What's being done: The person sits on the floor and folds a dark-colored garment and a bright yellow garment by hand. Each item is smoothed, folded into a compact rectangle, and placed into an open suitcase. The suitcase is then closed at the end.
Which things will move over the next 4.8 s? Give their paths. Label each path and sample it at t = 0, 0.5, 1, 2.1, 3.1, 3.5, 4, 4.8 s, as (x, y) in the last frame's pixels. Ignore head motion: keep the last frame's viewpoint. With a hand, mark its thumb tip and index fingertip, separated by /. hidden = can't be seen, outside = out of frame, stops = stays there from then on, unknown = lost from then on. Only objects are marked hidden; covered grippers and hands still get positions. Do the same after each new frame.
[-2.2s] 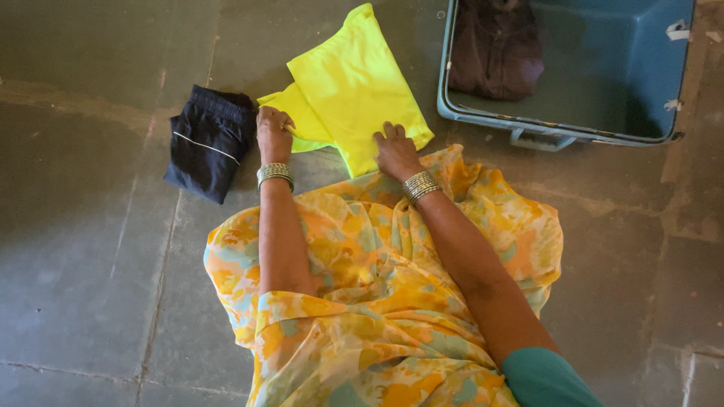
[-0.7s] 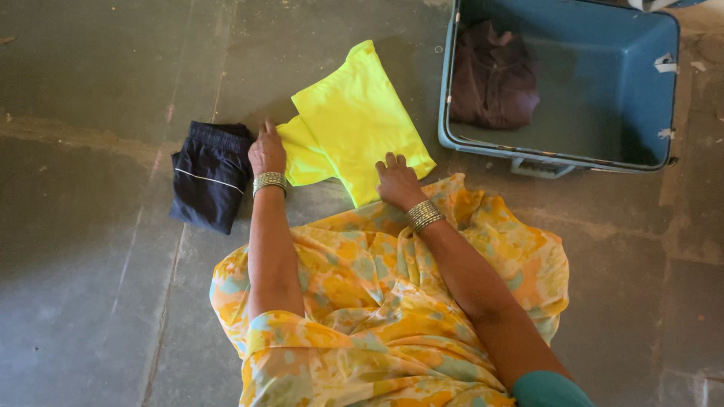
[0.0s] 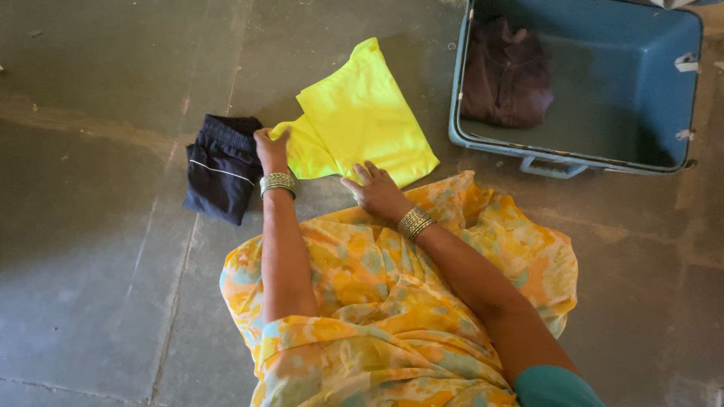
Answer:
bright yellow shirt: (358, 119) (354, 116) (360, 127) (379, 129) (359, 128) (363, 125) (371, 129) (357, 118)
left hand: (290, 132)/(270, 129) (291, 146)/(267, 119) (292, 154)/(295, 137) (353, 150)/(339, 117) (330, 139)/(284, 120) (387, 177)/(403, 172) (355, 161)/(369, 161) (321, 135)/(287, 107)
right hand: (357, 196)/(344, 178) (331, 159)/(328, 146) (301, 138)/(295, 117) (422, 125)/(430, 88) (402, 134)/(394, 121) (415, 114)/(408, 115) (407, 124)/(413, 95) (358, 75)/(367, 34)

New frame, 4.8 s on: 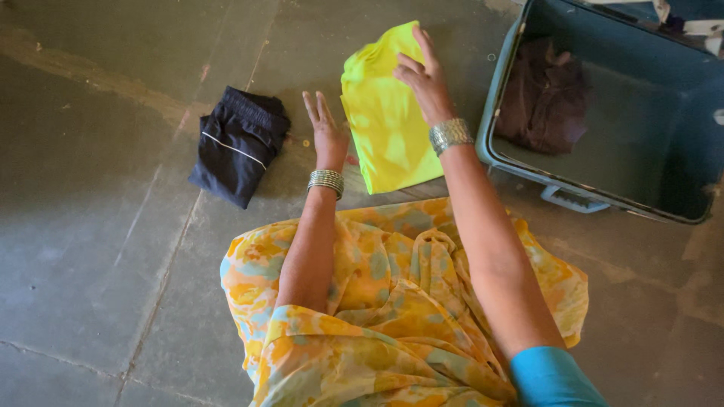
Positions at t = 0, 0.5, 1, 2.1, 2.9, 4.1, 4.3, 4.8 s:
bright yellow shirt: (390, 113) (391, 112) (392, 104) (392, 118) (396, 115) (384, 128) (390, 136) (400, 135)
left hand: (348, 123)/(320, 89) (347, 152)/(345, 132) (342, 147)/(334, 131) (285, 127)/(318, 136) (342, 154)/(335, 150) (337, 127)/(329, 96) (344, 130)/(330, 109) (347, 142)/(336, 128)
right hand: (400, 69)/(418, 28) (412, 193)/(401, 163) (406, 153)/(399, 142) (468, 81)/(479, 64) (385, 141)/(388, 134) (390, 144)/(379, 106) (417, 154)/(416, 128) (431, 146)/(438, 124)

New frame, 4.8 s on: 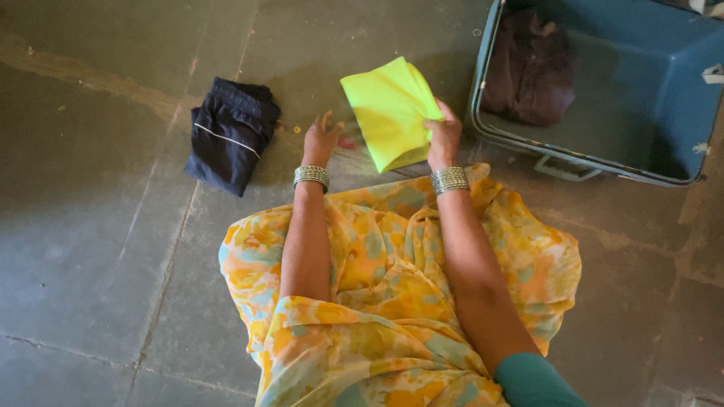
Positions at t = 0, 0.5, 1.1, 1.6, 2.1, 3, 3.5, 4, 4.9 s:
bright yellow shirt: (393, 114) (393, 115) (403, 117) (581, 146) (649, 59) (606, 99) stops
navy garment with white stripe: (231, 135) (231, 135) (231, 135) (231, 135) (231, 135) (229, 131) (246, 131) (427, 159) (581, 170)
left hand: (340, 125)/(328, 112) (342, 160)/(329, 129) (341, 173)/(334, 123) (335, 171)/(330, 120) (333, 174)/(329, 123) (295, 130)/(267, 97) (272, 132)/(243, 113) (381, 163)/(381, 135) (382, 151)/(365, 133)
right hand: (425, 124)/(432, 101) (411, 138)/(442, 122) (418, 123)/(429, 90) (611, 128)/(606, 99) (648, 82)/(647, 87) (429, 188)/(424, 174) (426, 172)/(421, 155) (415, 167)/(426, 126) (484, 149)/(486, 116)

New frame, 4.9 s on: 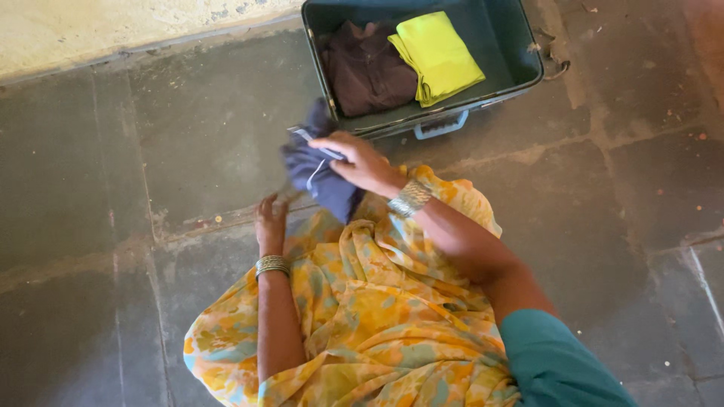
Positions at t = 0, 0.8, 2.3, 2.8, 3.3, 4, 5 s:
navy garment with white stripe: (322, 164) (468, 27) (426, 22) (426, 22) (426, 22) hidden hidden
blue hard-shell suitcase: (422, 61) (422, 61) (422, 61) hidden hidden (424, 47) (425, 47)
left hand: (289, 206)/(271, 198) (291, 236)/(272, 199) (289, 237)/(272, 199) (289, 236)/(273, 199) (290, 236)/(274, 199) (289, 232)/(274, 195) (290, 230)/(276, 195)
right hand: (334, 165)/(310, 142) (503, 62)/(499, 44) unknown

